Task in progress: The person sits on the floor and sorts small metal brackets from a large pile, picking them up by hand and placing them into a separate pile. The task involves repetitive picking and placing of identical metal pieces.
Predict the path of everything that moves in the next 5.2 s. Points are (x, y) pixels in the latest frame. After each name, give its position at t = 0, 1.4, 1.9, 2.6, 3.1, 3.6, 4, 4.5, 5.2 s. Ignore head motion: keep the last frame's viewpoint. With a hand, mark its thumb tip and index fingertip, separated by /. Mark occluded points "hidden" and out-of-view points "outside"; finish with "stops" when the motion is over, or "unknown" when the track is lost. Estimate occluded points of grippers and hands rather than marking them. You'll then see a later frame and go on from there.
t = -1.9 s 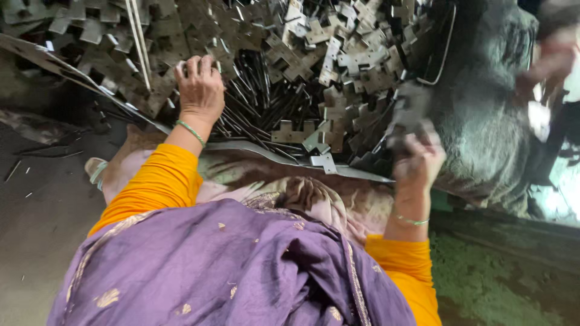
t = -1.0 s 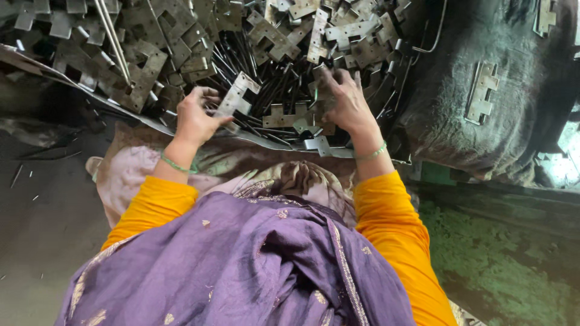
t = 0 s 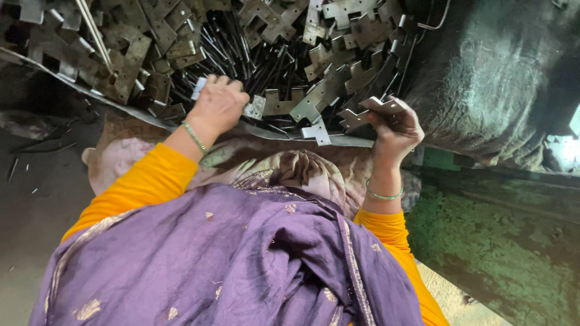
notched metal hinge plate: (231, 100) (518, 49) (482, 61) hidden hidden hidden hidden hidden hidden
notched metal hinge plate: (370, 110) (518, 49) (482, 61) hidden hidden hidden hidden hidden hidden
notched metal hinge plate: hidden hidden (208, 94) (224, 32) (267, 99) (275, 121) (461, 54) (494, 70) (494, 70)
notched metal hinge plate: hidden hidden (274, 92) (400, 76) (317, 92) (277, 124) (461, 54) (494, 70) (494, 70)
notched metal hinge plate: hidden hidden hidden hidden hidden hidden hidden (206, 45) (223, 92)
left hand: (237, 103)/(237, 103) (156, 58)/(129, 48) (213, 69)/(244, 84) (247, 46)/(257, 44) (277, 86)/(289, 76) (293, 93)/(306, 111) (201, 56)/(182, 33) (254, 73)/(239, 68) (236, 97)/(239, 98)
right hand: (374, 115)/(389, 103) (500, 83)/(529, 52) (303, 118)/(289, 109) (395, 109)/(405, 88) (333, 124)/(335, 100) (291, 147)/(287, 117) (458, 78)/(475, 57) (373, 83)/(371, 57) (339, 90)/(348, 83)

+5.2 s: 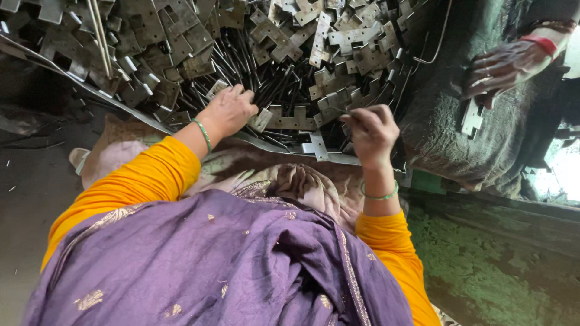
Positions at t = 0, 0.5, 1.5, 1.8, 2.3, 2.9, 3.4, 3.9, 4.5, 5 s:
notched metal hinge plate: (240, 107) (239, 114) (302, 121) (313, 119) (473, 89) (463, 91) (463, 91) (463, 91) (463, 91) hidden
notched metal hinge plate: (353, 118) (370, 124) (324, 136) (318, 126) (473, 89) (463, 91) (463, 91) (463, 91) (463, 91) hidden
notched metal hinge plate: hidden hidden hidden hidden hidden (226, 52) (183, 39) (274, 52) (190, 28) (275, 124)
notched metal hinge plate: hidden hidden hidden hidden hidden hidden (327, 95) (317, 111) (359, 88) (277, 127)
left hand: (246, 112)/(248, 113) (243, 116)/(245, 116) (279, 107)/(302, 104) (306, 131)/(311, 110) (219, 65)/(189, 30) (246, 64)/(238, 61) (197, 63)/(195, 27) (285, 68)/(272, 59) (212, 25)/(208, 17) (289, 93)/(300, 107)
right hand: (344, 116)/(354, 111) (391, 136)/(396, 132) (309, 163)/(305, 136) (309, 166)/(309, 137) (447, 109)/(460, 94) (311, 88)/(334, 64) (340, 105)/(337, 87) (337, 129)/(343, 112) (369, 121)/(373, 113) (294, 152)/(297, 128)

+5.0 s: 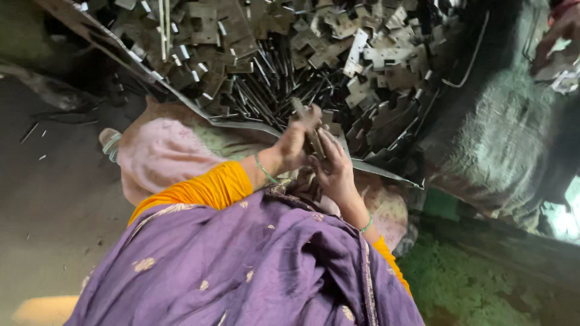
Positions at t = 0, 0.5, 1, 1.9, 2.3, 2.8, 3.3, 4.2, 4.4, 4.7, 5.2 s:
notched metal hinge plate: (308, 129) (471, 113) (492, 128) (492, 128) (492, 128) (492, 128) hidden hidden hidden hidden hidden
notched metal hinge plate: (310, 131) (471, 113) (492, 128) (492, 128) (492, 128) (492, 128) hidden hidden hidden hidden hidden
notched metal hinge plate: hidden hidden hidden (280, 118) (274, 110) (282, 114) (366, 114) (489, 130) stops
notched metal hinge plate: hidden hidden hidden (368, 111) (368, 138) (359, 117) (366, 114) (489, 130) stops
notched metal hinge plate: hidden hidden hidden hidden hidden hidden hidden (279, 82) (272, 78) (283, 99) (271, 93)
notched metal hinge plate: hidden hidden hidden hidden hidden hidden hidden (339, 145) (332, 141) (328, 140) (374, 125)
left hand: (316, 103)/(324, 117) (231, 92)/(214, 66) (201, 72)/(196, 68) (280, 122)/(280, 120) (275, 122)/(276, 115) (288, 101)/(299, 91) (298, 134)/(289, 91) (249, 70)/(265, 67) (287, 72)/(284, 55) (285, 107)/(289, 105) (271, 78)/(280, 71)
right hand: (313, 159)/(320, 137) (463, 137)/(475, 126) (409, 124)/(415, 109) (381, 119)/(387, 114) (381, 143)/(391, 133) (356, 131)/(372, 103) (379, 137)/(378, 117) (335, 163)/(328, 147) (342, 144)/(335, 136) (337, 152)/(323, 138) (367, 133)/(376, 115)

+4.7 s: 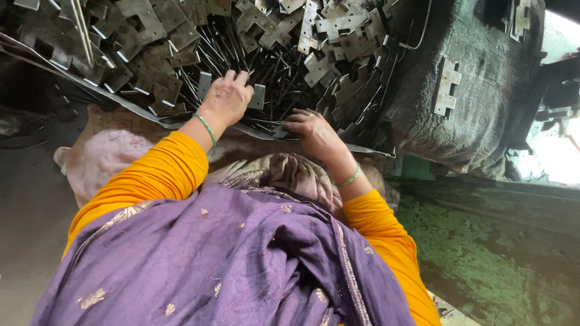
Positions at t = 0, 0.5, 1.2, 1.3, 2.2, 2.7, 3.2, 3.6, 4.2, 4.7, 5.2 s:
notched metal hinge plate: (232, 91) (212, 87) (300, 123) (302, 120) (468, 103) stops
notched metal hinge plate: (285, 127) (328, 104) (300, 123) (302, 120) (468, 103) stops
notched metal hinge plate: hidden hidden hidden hidden (194, 59) (237, 101) (242, 119) (238, 121) (237, 144) (330, 111) (535, 65)
notched metal hinge plate: hidden hidden hidden hidden hidden (331, 102) (328, 105) (328, 124) (241, 145) (330, 111) (535, 65)
left hand: (242, 97)/(245, 95) (215, 69)/(224, 60) (256, 119)/(236, 82) (208, 104)/(173, 74) (142, 34)/(173, 32) (246, 105)/(247, 96) (248, 124)/(253, 118) (259, 119)/(265, 113) (252, 102)/(277, 100) (208, 116)/(177, 94) (189, 120)/(163, 103)
right hand: (303, 135)/(285, 123) (327, 111)/(334, 91) (316, 133)/(308, 108) (318, 133)/(308, 108) (343, 103)/(352, 79) (327, 112)/(330, 93) (346, 99)/(358, 90) (354, 123)/(363, 111) (289, 137)/(287, 121) (335, 138)/(339, 114) (497, 100)/(521, 77)

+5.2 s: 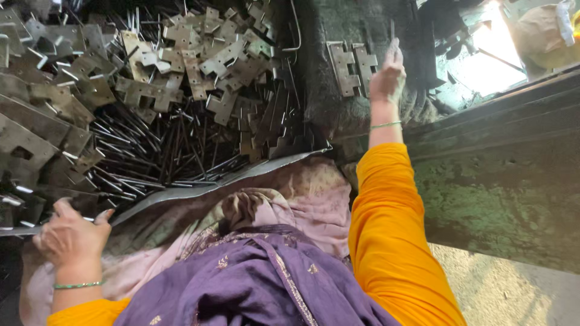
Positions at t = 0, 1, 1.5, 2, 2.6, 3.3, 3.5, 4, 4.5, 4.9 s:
notched metal hinge plate: (392, 36) (334, 139) stops
notched metal hinge plate: (392, 36) (334, 139) stops
notched metal hinge plate: hidden outside (116, 186) (78, 206) (163, 215) (359, 67) (345, 79) (341, 112) hidden hidden
notched metal hinge plate: hidden (239, 154) (226, 153) (246, 151) (187, 180) (359, 67) (345, 79) (341, 112) hidden hidden
notched metal hinge plate: hidden hidden hidden hidden hidden hidden hidden (19, 204) (126, 195) (147, 185)
notched metal hinge plate: hidden hidden hidden (172, 186) (172, 186) (172, 186) (172, 186) (173, 185) (203, 166) (236, 169)
left hand: (109, 213)/(70, 210) outside (140, 180)/(141, 179) (69, 179)/(75, 175) (151, 187)/(176, 172) (96, 226)/(78, 207) (74, 220)/(68, 207) (46, 209)/(24, 192) (134, 192)/(132, 187) (152, 183)/(156, 175)
right hand: (388, 69)/(397, 42) (258, 154)/(246, 147) (258, 129)/(258, 120) (265, 148)/(262, 124) (211, 180)/(206, 146) (356, 86)/(367, 66) (349, 94)/(352, 66) (193, 181)/(172, 166) (226, 158)/(219, 152) (250, 149)/(242, 147)

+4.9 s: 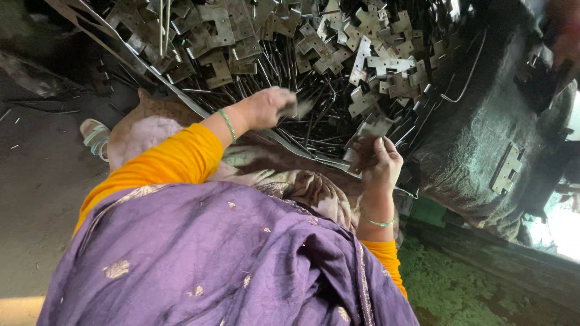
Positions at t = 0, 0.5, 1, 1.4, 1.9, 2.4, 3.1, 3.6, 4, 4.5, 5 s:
notched metal hinge plate: (295, 107) (297, 125) (287, 120) (297, 138) (288, 121) (458, 100) (490, 134) (490, 134) (490, 134) (490, 134) hidden
notched metal hinge plate: (367, 143) (306, 137) (296, 132) (298, 141) (292, 129) (459, 100) (490, 134) (490, 134) (490, 134) (490, 134) hidden
notched metal hinge plate: hidden hidden hidden hidden hidden hidden (255, 76) (195, 38) (238, 98) (251, 86) (333, 107)
notched metal hinge plate: hidden hidden hidden hidden hidden hidden (329, 64) (327, 87) (352, 138) (356, 125) (335, 116)
left hand: (285, 109)/(293, 105) (279, 104)/(307, 110) (286, 103)/(292, 108) (295, 116)/(304, 103) (302, 115)/(314, 115) (244, 69)/(230, 38) (270, 80)/(271, 75) (233, 70)/(234, 32) (234, 100)/(234, 102) (269, 77)/(277, 69) (321, 145)/(325, 115)
right hand: (378, 138)/(371, 132) (307, 150)/(319, 119) (296, 160)/(295, 130) (308, 167)/(318, 132) (308, 150)/(319, 125) (455, 123)/(466, 107) (334, 85)/(329, 61) (343, 86)/(342, 79) (360, 146)/(370, 124) (357, 131)/(368, 105) (338, 151)/(352, 110)

